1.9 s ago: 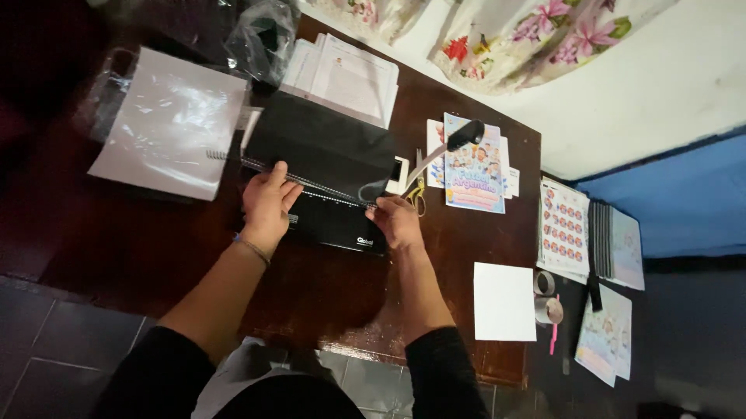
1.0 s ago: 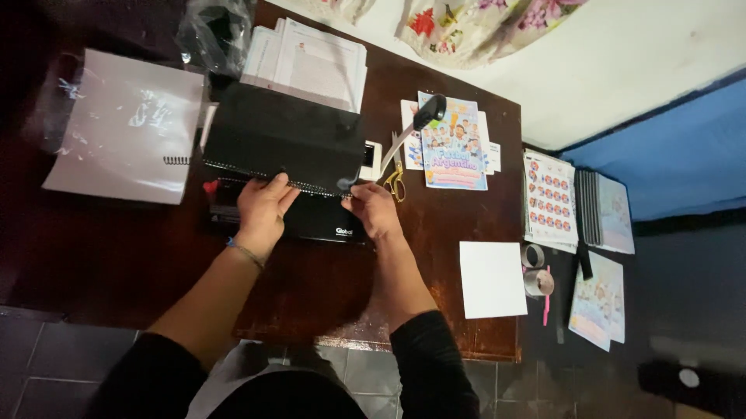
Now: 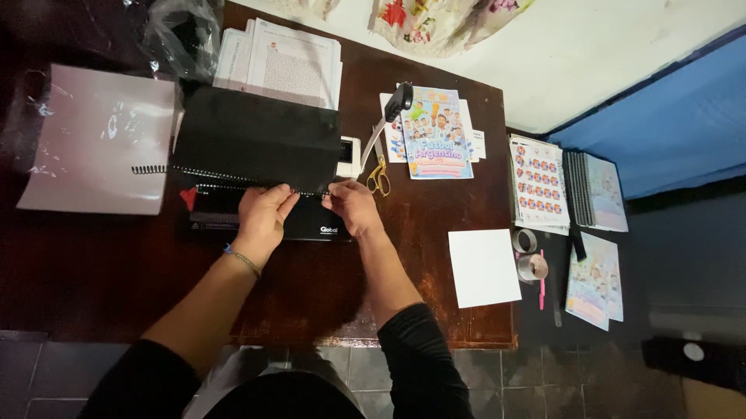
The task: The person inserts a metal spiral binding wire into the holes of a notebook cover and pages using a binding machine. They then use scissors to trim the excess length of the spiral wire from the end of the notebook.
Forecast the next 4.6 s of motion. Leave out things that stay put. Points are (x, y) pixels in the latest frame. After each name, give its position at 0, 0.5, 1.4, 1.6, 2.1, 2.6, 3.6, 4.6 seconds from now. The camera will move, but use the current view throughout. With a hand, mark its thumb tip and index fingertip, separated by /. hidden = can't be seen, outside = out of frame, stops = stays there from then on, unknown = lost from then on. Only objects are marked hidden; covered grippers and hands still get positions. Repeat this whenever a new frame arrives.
left hand: (285, 187)/(280, 183) (299, 189)/(298, 185) (310, 194)/(310, 188) (310, 195)/(309, 186) (310, 193)/(310, 191) (307, 187)/(304, 190) (308, 193)/(303, 189) (308, 192)/(305, 182)

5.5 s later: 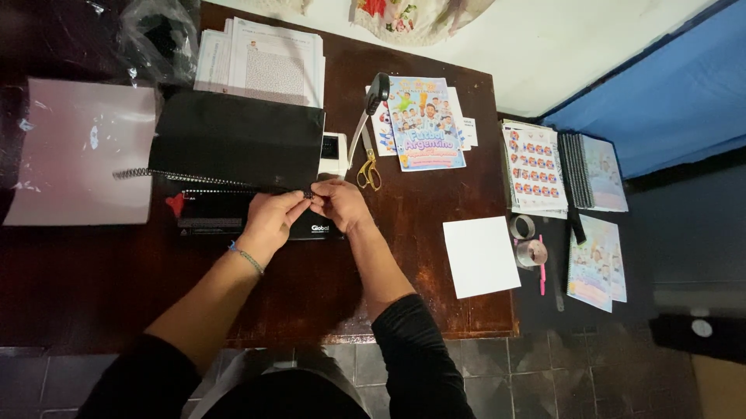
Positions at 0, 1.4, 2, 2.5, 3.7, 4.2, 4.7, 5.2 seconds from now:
notebook with black back and colorful front cover: (238, 142) (236, 144) (253, 145) (255, 144) (245, 142) stops
black spiral binding coil: (214, 182) (214, 184) (236, 185) (240, 180) (233, 189) (233, 188) (231, 186) (227, 189)
left hand: (299, 193)/(299, 184) (279, 181)/(276, 181) (189, 171)/(189, 176) (193, 166)/(194, 168) (215, 185)/(216, 184) (214, 188)/(211, 188) (233, 182)/(230, 179) (240, 183)/(242, 182)
right hand: (315, 184)/(315, 185) (314, 186)/(315, 187) (329, 185)/(329, 185) (334, 178)/(332, 179) (290, 188)/(299, 191) (294, 181)/(303, 189) (297, 181)/(308, 188) (299, 183)/(305, 183)

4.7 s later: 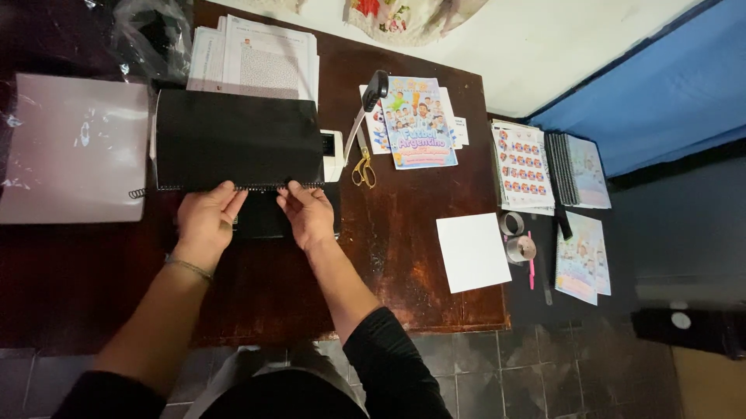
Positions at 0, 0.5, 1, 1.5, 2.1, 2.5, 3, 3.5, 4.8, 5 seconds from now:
black spiral binding coil: (226, 189) (222, 192) (226, 194) (228, 192) (233, 194) (243, 193) stops
left hand: (228, 184)/(225, 182) (236, 185)/(237, 184) (240, 190)/(238, 187) (225, 189)/(225, 190) (206, 190)/(204, 191) (214, 194)/(213, 194) (200, 197)/(197, 197) (200, 194)/(199, 193) (192, 189)/(187, 184) (201, 190)/(193, 182)
right hand: (294, 183)/(304, 190) (296, 185)/(301, 185) (295, 185)/(304, 191) (292, 185)/(298, 190) (285, 189)/(293, 189) (264, 189)/(266, 190) (257, 189)/(261, 186) (246, 193)/(252, 185) (273, 185)/(280, 187) (272, 186)/(278, 188)

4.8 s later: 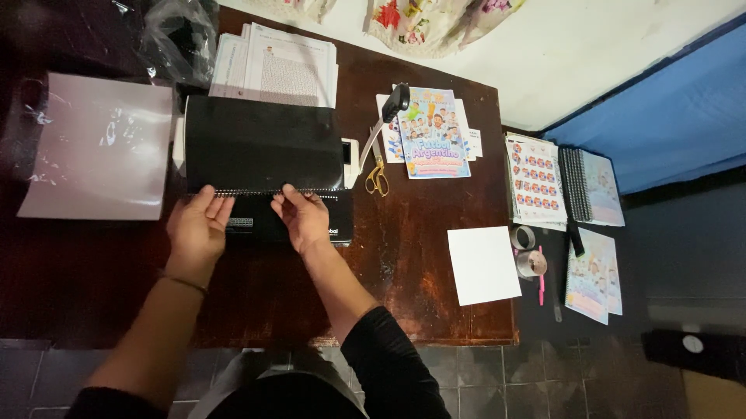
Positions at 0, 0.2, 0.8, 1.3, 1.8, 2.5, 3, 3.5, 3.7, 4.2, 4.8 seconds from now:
notebook with black back and colorful front cover: (262, 148) (263, 148) (258, 148) (257, 145) (253, 145) (244, 145) (258, 133) (264, 158) (265, 172) (269, 179) (252, 184)
black spiral binding coil: (255, 192) (255, 192) (247, 192) (242, 187) (238, 185) (227, 175) (229, 122) (213, 123) (199, 137) (206, 148) (178, 145)
left hand: (208, 188)/(203, 184) (216, 190)/(208, 181) (223, 189)/(220, 182) (252, 189)/(250, 186) (260, 185)/(254, 180) (237, 169)/(236, 173) (263, 137)/(234, 114) (311, 129)/(310, 105) (317, 139)/(314, 114) (324, 142)/(320, 122) (305, 131)/(297, 123)
right hand: (287, 187)/(293, 190) (286, 189)/(292, 190) (287, 191)/(289, 189) (299, 191)/(304, 193) (314, 189)/(317, 197) (323, 190)/(318, 172) (319, 129)/(318, 113) (323, 131)/(329, 121) (331, 141)/(334, 134) (341, 143)/(341, 128) (332, 119)/(320, 118)

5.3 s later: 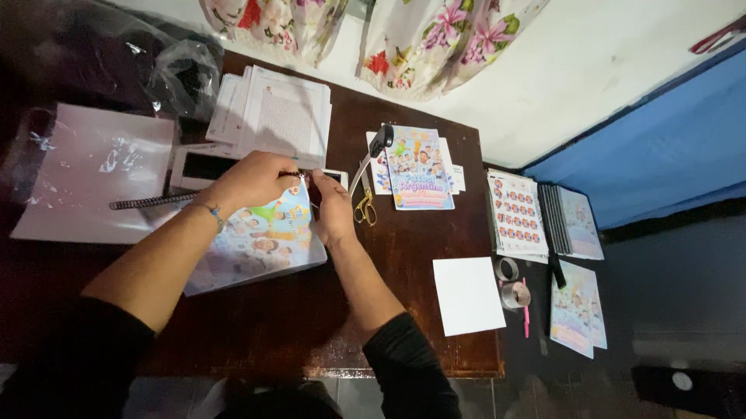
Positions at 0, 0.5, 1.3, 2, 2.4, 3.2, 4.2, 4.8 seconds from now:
black spiral binding coil: (207, 193) (215, 198) (222, 193) (224, 199) (220, 201) stops
left hand: (297, 184)/(292, 178) (302, 190)/(298, 185) (304, 191)/(304, 186) (305, 188)/(306, 182) (302, 190)/(307, 177) (305, 193)/(309, 183) stops
right hand: (317, 173)/(307, 176) (315, 184)/(309, 186) (317, 186)/(312, 184) (325, 183)/(318, 182) (320, 187)/(316, 187) (317, 183)/(317, 192) (316, 188)/(313, 193) (315, 187)/(310, 189)

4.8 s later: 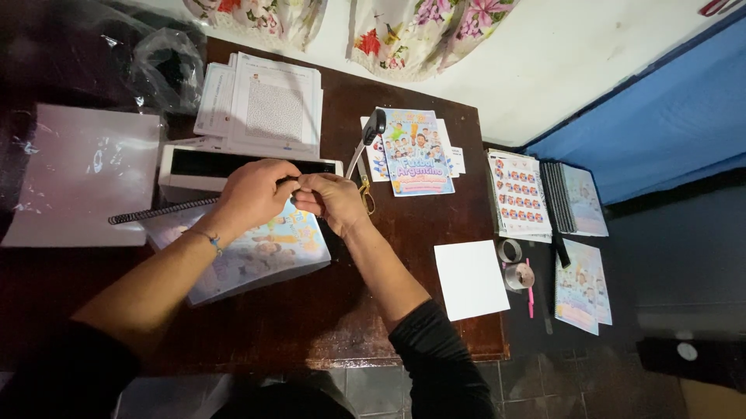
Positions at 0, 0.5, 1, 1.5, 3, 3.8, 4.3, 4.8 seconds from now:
notebook with black back and colorful front cover: (241, 241) (241, 241) (240, 242) (241, 240) (262, 236) stops
black spiral binding coil: (207, 201) (206, 203) (207, 203) (208, 198) (234, 188) (233, 190) stops
left hand: (295, 184)/(296, 177) (295, 183)/(295, 177) (297, 183)/(294, 176) (297, 183)/(295, 174) (291, 173)/(295, 163) (293, 178)/(290, 164) (276, 183)/(274, 177) (273, 191)/(264, 180)

